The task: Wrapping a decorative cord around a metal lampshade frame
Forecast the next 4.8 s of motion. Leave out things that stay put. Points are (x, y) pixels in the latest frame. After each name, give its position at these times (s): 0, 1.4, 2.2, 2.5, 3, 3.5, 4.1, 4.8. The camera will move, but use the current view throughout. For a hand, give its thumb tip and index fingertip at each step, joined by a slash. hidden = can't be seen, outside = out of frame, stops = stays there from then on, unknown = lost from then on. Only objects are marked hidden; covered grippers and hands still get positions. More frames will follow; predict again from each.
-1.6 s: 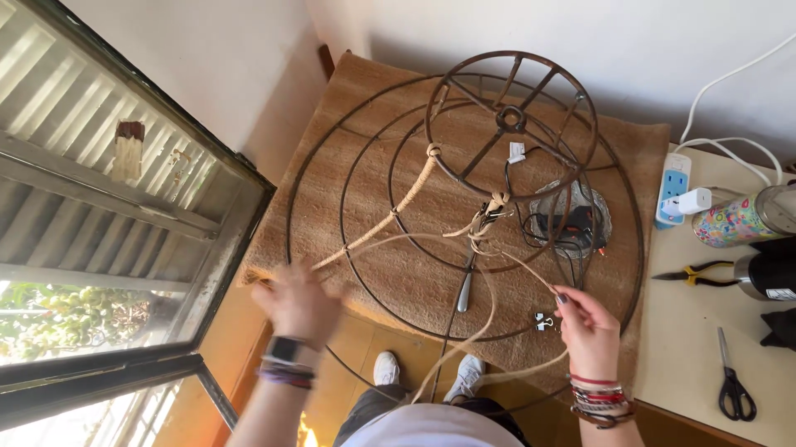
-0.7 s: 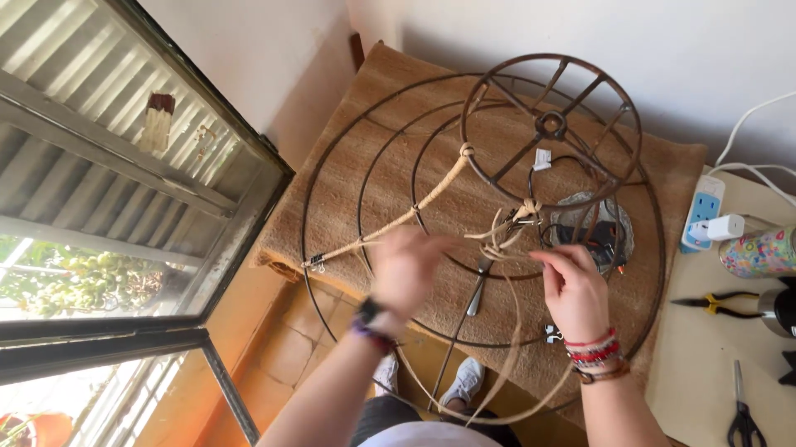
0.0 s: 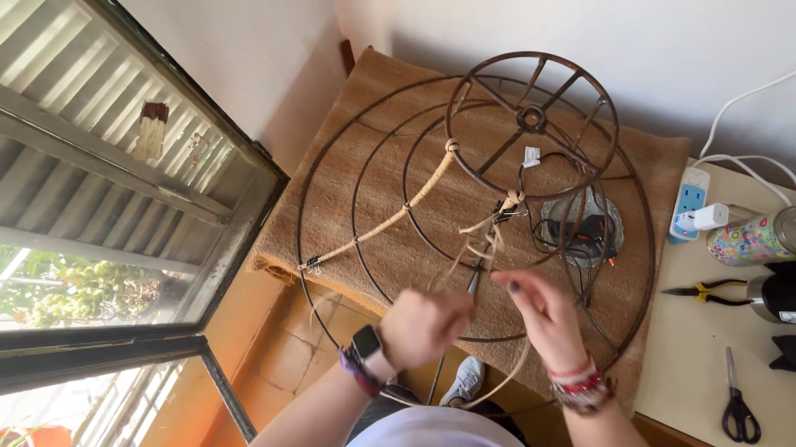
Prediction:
long beige cord: (488, 258) (492, 260) (493, 258) (487, 259) (492, 285) (497, 291) (485, 278) (514, 284)
left hand: (467, 310)/(467, 314) (425, 263)/(426, 243) (339, 285)/(331, 282) (474, 276)/(469, 275) (417, 284)/(402, 295) (423, 252)/(423, 221) (431, 365)/(444, 375) (358, 296)/(356, 293)
right hand: (513, 281)/(493, 274) (557, 274)/(554, 266) (547, 251)/(536, 246) (515, 264)/(514, 243) (592, 306)/(586, 345) (583, 276)/(575, 265) (484, 308)/(466, 310) (515, 301)/(513, 283)

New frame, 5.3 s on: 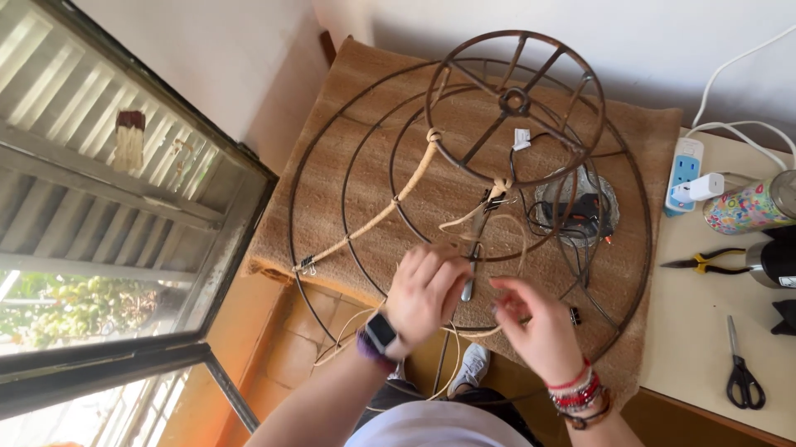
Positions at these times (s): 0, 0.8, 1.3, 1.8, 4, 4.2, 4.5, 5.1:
long beige cord: (520, 267) (521, 271) (522, 273) (459, 286) (516, 286) (519, 291) (520, 290) (476, 262)
left hand: (466, 273)/(469, 266) (356, 287)/(352, 285) (445, 260)/(447, 264) (441, 264)/(456, 272) (416, 347)/(426, 349) (421, 294)/(441, 290) (410, 318)/(431, 322) (469, 254)/(475, 250)
right hand: (492, 309)/(493, 281) (564, 269)/(547, 279) (516, 286)/(528, 252) (465, 303)/(453, 297) (465, 325)/(454, 338) (457, 348)/(452, 354) (453, 323)/(441, 329) (498, 295)/(507, 277)

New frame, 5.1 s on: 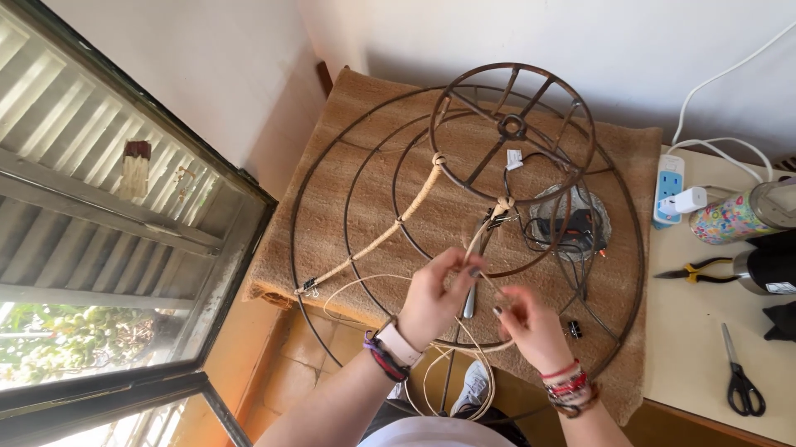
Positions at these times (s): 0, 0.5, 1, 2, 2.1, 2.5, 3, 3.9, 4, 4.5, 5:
long beige cord: (479, 279) (450, 298) (478, 301) (476, 270) (477, 270) (476, 282) (473, 292) (474, 287) (475, 287) (472, 279) (515, 290)
left hand: (473, 271)/(479, 267) (400, 288)/(405, 321) (463, 337)/(461, 336) (430, 287)/(430, 294) (437, 346)/(443, 362) (409, 267)/(429, 277) (416, 337)/(419, 337) (423, 343)/(423, 350) (444, 353)/(433, 370) (446, 337)/(442, 354) (398, 265)/(406, 287)
right hand: (501, 311)/(508, 294) (513, 317)/(521, 286) (505, 336)/(499, 359) (504, 329)/(519, 328) (479, 337)/(474, 328) (466, 383)/(468, 392) (459, 347)/(455, 351) (461, 324)/(441, 314) (469, 307)/(447, 308) (482, 292)/(452, 286) (448, 336)/(435, 331)

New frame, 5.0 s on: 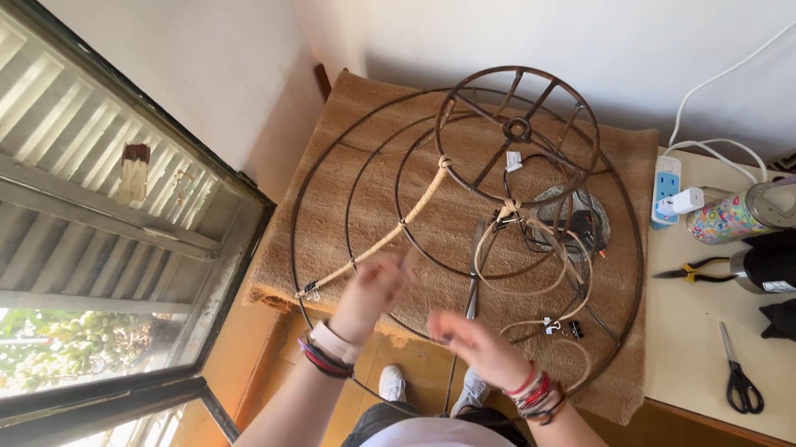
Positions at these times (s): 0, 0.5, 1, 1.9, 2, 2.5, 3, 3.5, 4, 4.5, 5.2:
long beige cord: (516, 292) (512, 293) (509, 319) (494, 265) (518, 284) (513, 306) (498, 251) (516, 287) (505, 290) (496, 282) (488, 272)
large black binder clip: (505, 220) (505, 220) (499, 218) (560, 194) stops
left hand: (399, 268)/(408, 290) (385, 281)/(405, 285) (482, 243)/(483, 233) (480, 294)/(496, 291) (515, 343)/(528, 330) (502, 241)/(517, 199) (496, 295)/(486, 307) (473, 320)/(465, 326) (415, 279)/(416, 264) (323, 231)/(311, 233) (330, 228)/(333, 214)
right hand: (450, 338)/(437, 334) (453, 348)/(441, 340) (512, 222)/(506, 201) (527, 239)/(510, 230) (525, 260)/(500, 234) (532, 209)/(527, 220) (514, 255)/(506, 238) (505, 245)/(486, 234) (507, 237)/(491, 246) (511, 233)/(494, 240) (512, 234)/(499, 235)

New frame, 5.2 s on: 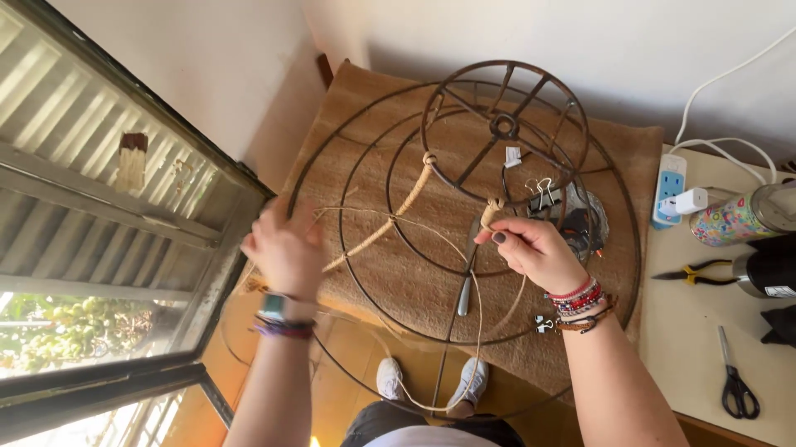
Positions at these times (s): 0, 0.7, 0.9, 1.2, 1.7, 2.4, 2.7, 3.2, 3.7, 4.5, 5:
long beige cord: (473, 273) (482, 278) (491, 278) (469, 279) (492, 283) (485, 291) (472, 272) (469, 261) (480, 277) (498, 263) (487, 282)
left hand: (317, 224)/(320, 211) (468, 245)/(463, 249) (478, 322)/(471, 331) (271, 254)/(289, 285) (471, 241)/(489, 206) (463, 351)/(434, 348) (393, 325)/(366, 337) (344, 267)/(344, 244) (460, 246)/(459, 242) (458, 265)/(470, 234) (456, 249)/(456, 254)
right hand: (499, 235)/(485, 236) (491, 232)/(485, 229) (498, 261)/(469, 243) (495, 239)/(482, 237) (509, 215)/(508, 218) (488, 254)/(473, 230) (494, 242)/(478, 245) (493, 237)/(482, 244) (492, 243)/(482, 245) (526, 230)/(515, 227) (492, 235)/(496, 224)

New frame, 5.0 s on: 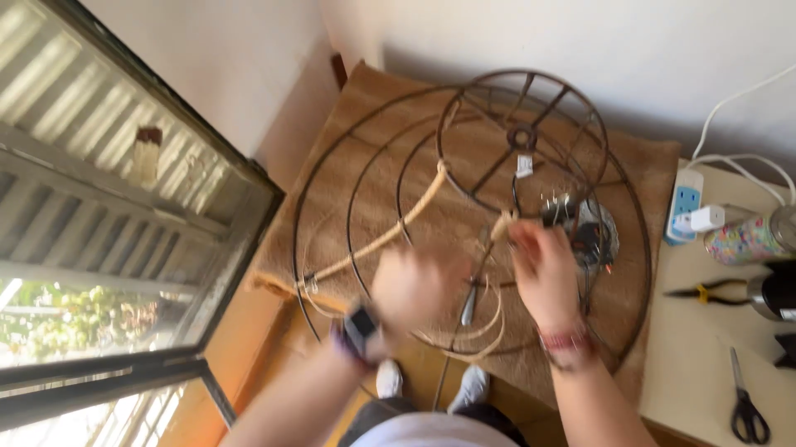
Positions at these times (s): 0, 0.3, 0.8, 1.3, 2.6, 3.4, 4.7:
long beige cord: (498, 298) (488, 280) (483, 278) (491, 283) (499, 288) (483, 266) (496, 287)
left hand: (469, 264)/(468, 268) (491, 352)/(469, 349) (488, 367)/(480, 374) (462, 273)/(470, 253) (491, 281)/(476, 272) (423, 309)/(439, 319) (472, 284)/(458, 288)
right hand: (504, 250)/(508, 239) (505, 292)/(506, 259) (522, 301)/(497, 274) (528, 281)/(517, 274) (521, 278)/(517, 273) (528, 263)/(518, 264) (505, 252)/(505, 244)

